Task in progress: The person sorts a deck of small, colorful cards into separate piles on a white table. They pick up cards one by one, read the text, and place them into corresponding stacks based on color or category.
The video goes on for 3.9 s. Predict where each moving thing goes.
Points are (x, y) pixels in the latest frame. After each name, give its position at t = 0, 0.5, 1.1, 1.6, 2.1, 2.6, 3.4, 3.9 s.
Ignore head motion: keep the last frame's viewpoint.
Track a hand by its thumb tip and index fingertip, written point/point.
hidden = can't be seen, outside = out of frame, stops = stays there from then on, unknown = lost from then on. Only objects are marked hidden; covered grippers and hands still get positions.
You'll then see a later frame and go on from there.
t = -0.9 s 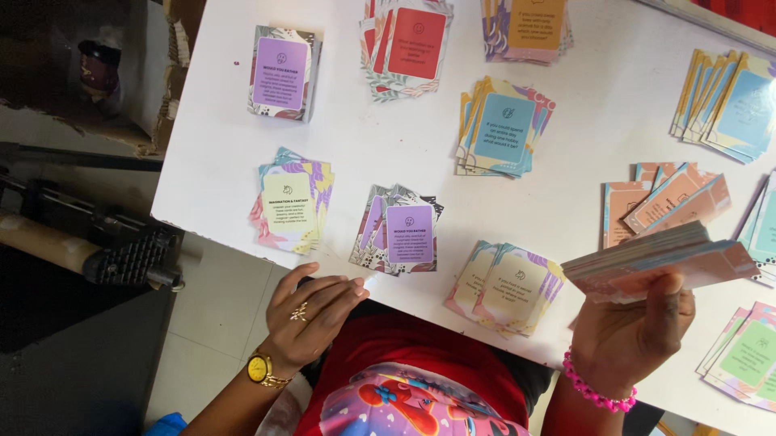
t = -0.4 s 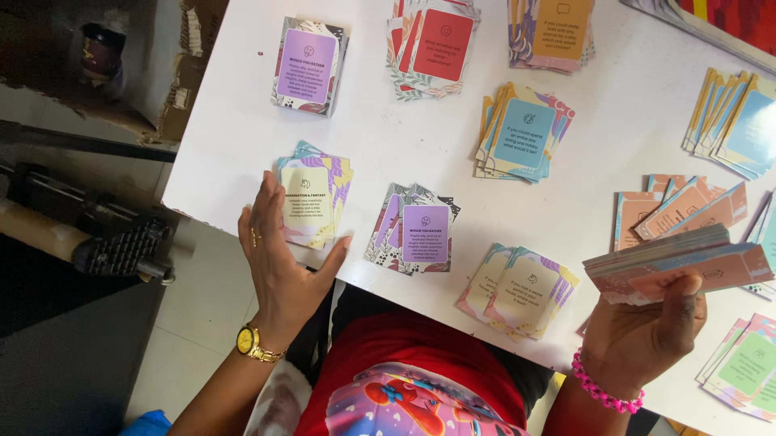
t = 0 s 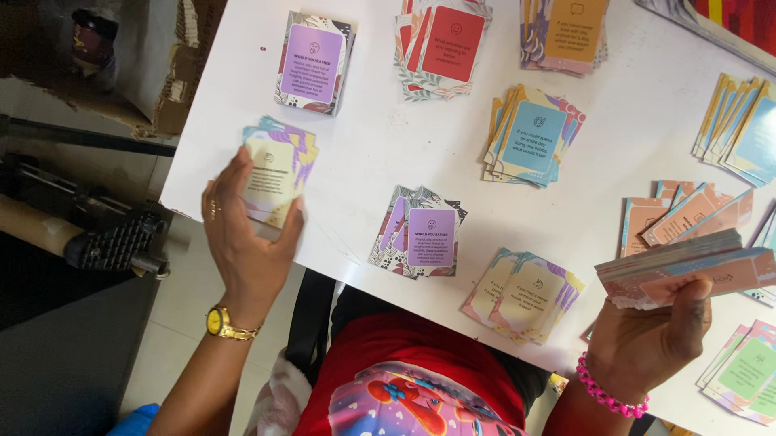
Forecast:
pale yellow Imagination & Fantasy card pile: (274, 172) (275, 173) (259, 174) stops
loose purple card pile: (421, 234) (421, 234) (421, 234) (426, 225) (360, 206) stops
fanned pale yellow question card pile: (525, 296) (525, 296) (525, 296) (525, 296) (525, 296) (525, 296) (520, 285) (454, 246)
thick deck of salmon-backed cards: (683, 269) (686, 257) (683, 254) (687, 245) (687, 256) (699, 275) outside (761, 321)
left hand: (296, 200)/(247, 164) (296, 199)/(249, 165) (277, 197)/(232, 161) (454, 290)/(473, 234) (382, 244)/(407, 201) (438, 292)/(457, 248) (541, 348)/(587, 308) (490, 296)/(522, 251)
right hand: (702, 289)/(702, 261) (705, 278)/(722, 241) (701, 271)/(736, 231) (703, 264)/(736, 226) (709, 274)/(716, 236) (721, 293)/(741, 251) outside outside

